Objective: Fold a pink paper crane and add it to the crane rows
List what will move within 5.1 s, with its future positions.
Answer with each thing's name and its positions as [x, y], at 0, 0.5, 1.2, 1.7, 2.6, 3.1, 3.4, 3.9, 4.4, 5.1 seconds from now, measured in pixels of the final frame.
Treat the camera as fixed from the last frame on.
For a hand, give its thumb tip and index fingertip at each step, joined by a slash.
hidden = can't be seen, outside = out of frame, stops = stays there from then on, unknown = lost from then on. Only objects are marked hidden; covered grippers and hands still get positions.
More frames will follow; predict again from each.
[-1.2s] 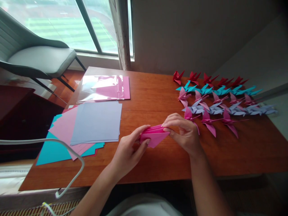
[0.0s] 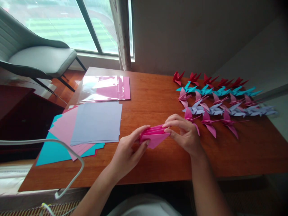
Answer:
partly folded pink paper crane: [155, 136] [154, 134] [157, 130] [158, 131] [156, 133] [158, 139] stops
left hand: [147, 142]/[150, 128] [146, 140]/[148, 126] [145, 142]/[154, 128] [146, 141]/[157, 129] [149, 141]/[149, 125] [151, 146]/[154, 129] stops
right hand: [164, 131]/[163, 129] [168, 126]/[167, 124] [165, 124]/[165, 125] [167, 124]/[166, 125] [170, 123]/[169, 121] [169, 133]/[169, 129] [169, 133]/[168, 131] [169, 133]/[168, 131] [169, 132]/[169, 131] [168, 131]/[168, 130]

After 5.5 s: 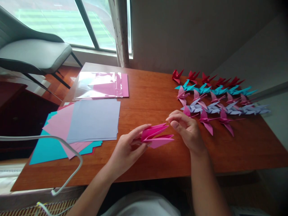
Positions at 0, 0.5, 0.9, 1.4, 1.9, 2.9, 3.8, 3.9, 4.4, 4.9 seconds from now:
partly folded pink paper crane: [156, 136] [151, 131] [153, 132] [142, 124] [144, 123] [142, 123] [151, 133] [151, 134] [149, 130] [149, 129]
left hand: [150, 143]/[151, 126] [148, 138]/[147, 123] [150, 139]/[149, 125] [141, 130]/[139, 121] [142, 130]/[138, 120] [144, 132]/[138, 117] [149, 145]/[143, 122] [150, 147]/[142, 121] [147, 144]/[141, 123] [147, 141]/[148, 135]
right hand: [171, 122]/[168, 124] [164, 128]/[162, 127] [165, 124]/[164, 128] [150, 135]/[150, 132] [149, 137]/[151, 135] [151, 137]/[149, 131] [154, 134]/[153, 123] [154, 135]/[153, 123] [163, 136]/[156, 123] [156, 136]/[154, 135]

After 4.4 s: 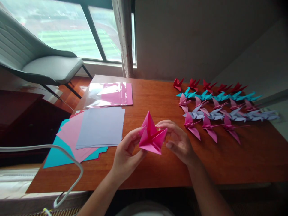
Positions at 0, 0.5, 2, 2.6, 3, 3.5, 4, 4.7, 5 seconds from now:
partly folded pink paper crane: [152, 137] [152, 136] [151, 135] [152, 136] [152, 141] [155, 142] [155, 143] [149, 135] [150, 135]
left hand: [150, 151]/[145, 130] [150, 148]/[151, 142] [149, 146]/[151, 143] [151, 147]/[151, 141] [149, 149]/[152, 140] [146, 148]/[154, 141] [148, 148]/[156, 143] [151, 146]/[152, 139] [151, 144]/[151, 137]
right hand: [165, 143]/[158, 130] [158, 142]/[157, 142] [156, 146]/[153, 143] [160, 142]/[154, 142] [156, 144]/[154, 145] [154, 146]/[154, 145] [150, 149]/[155, 147] [154, 149]/[153, 143] [153, 143]/[152, 134]

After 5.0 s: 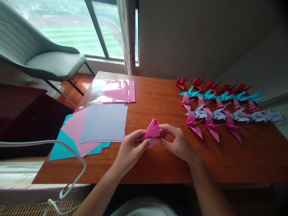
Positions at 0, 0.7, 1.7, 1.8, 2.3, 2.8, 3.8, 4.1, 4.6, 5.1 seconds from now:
partly folded pink paper crane: [153, 132] [154, 135] [158, 135] [158, 135] [159, 133] [159, 135] [153, 133] [151, 131] stops
left hand: [153, 140]/[154, 134] [153, 139]/[154, 138] [153, 139]/[153, 139] [154, 141]/[154, 140] [154, 140]/[156, 136] [150, 143]/[154, 131] [151, 138]/[148, 130] [151, 136]/[152, 131] [152, 139]/[153, 135] [155, 141]/[154, 133]
right hand: [156, 140]/[155, 131] [155, 142]/[155, 140] [156, 142]/[156, 135] [157, 141]/[156, 136] [158, 138]/[157, 131] [158, 141]/[156, 131] [155, 143]/[153, 131] [155, 141]/[153, 137] [157, 140]/[155, 138] [160, 137]/[159, 136]

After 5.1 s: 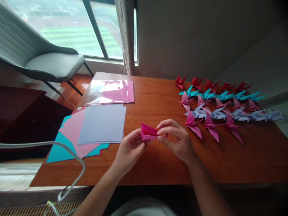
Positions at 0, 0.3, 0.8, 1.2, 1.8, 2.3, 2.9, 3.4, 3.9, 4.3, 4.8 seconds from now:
partly folded pink paper crane: [148, 133] [150, 134] [151, 137] [156, 138] [156, 137] [153, 130] [153, 130] [154, 131] [152, 133] stops
left hand: [154, 142]/[153, 134] [153, 142]/[155, 136] [152, 142]/[154, 146] [156, 144]/[155, 144] [152, 142]/[155, 141] [152, 140]/[153, 133] [150, 141]/[152, 129] [150, 140]/[152, 129] [149, 142]/[154, 132] stops
right hand: [158, 138]/[158, 137] [158, 137]/[158, 137] [156, 137]/[156, 134] [157, 141]/[159, 140] [158, 141]/[158, 137] [161, 135]/[165, 123] [160, 141]/[160, 139] [157, 143]/[153, 139] [153, 145]/[148, 141] [154, 144]/[148, 141] [159, 136]/[161, 126]

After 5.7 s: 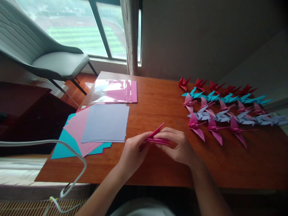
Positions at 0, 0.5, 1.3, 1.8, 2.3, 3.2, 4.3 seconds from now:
partly folded pink paper crane: [156, 136] [154, 135] [156, 138] [157, 139] [156, 135] [154, 133] [159, 143]
left hand: [150, 142]/[156, 134] [150, 140]/[156, 133] [153, 145]/[159, 140] [154, 143]/[158, 139] [155, 139]/[157, 141] [155, 137]/[156, 140] [159, 146]/[158, 152]
right hand: [158, 145]/[153, 141] [156, 144]/[149, 141] [160, 143]/[158, 140] [160, 140]/[159, 130] [158, 135]/[158, 136] [156, 138]/[156, 138] [158, 137]/[159, 139]

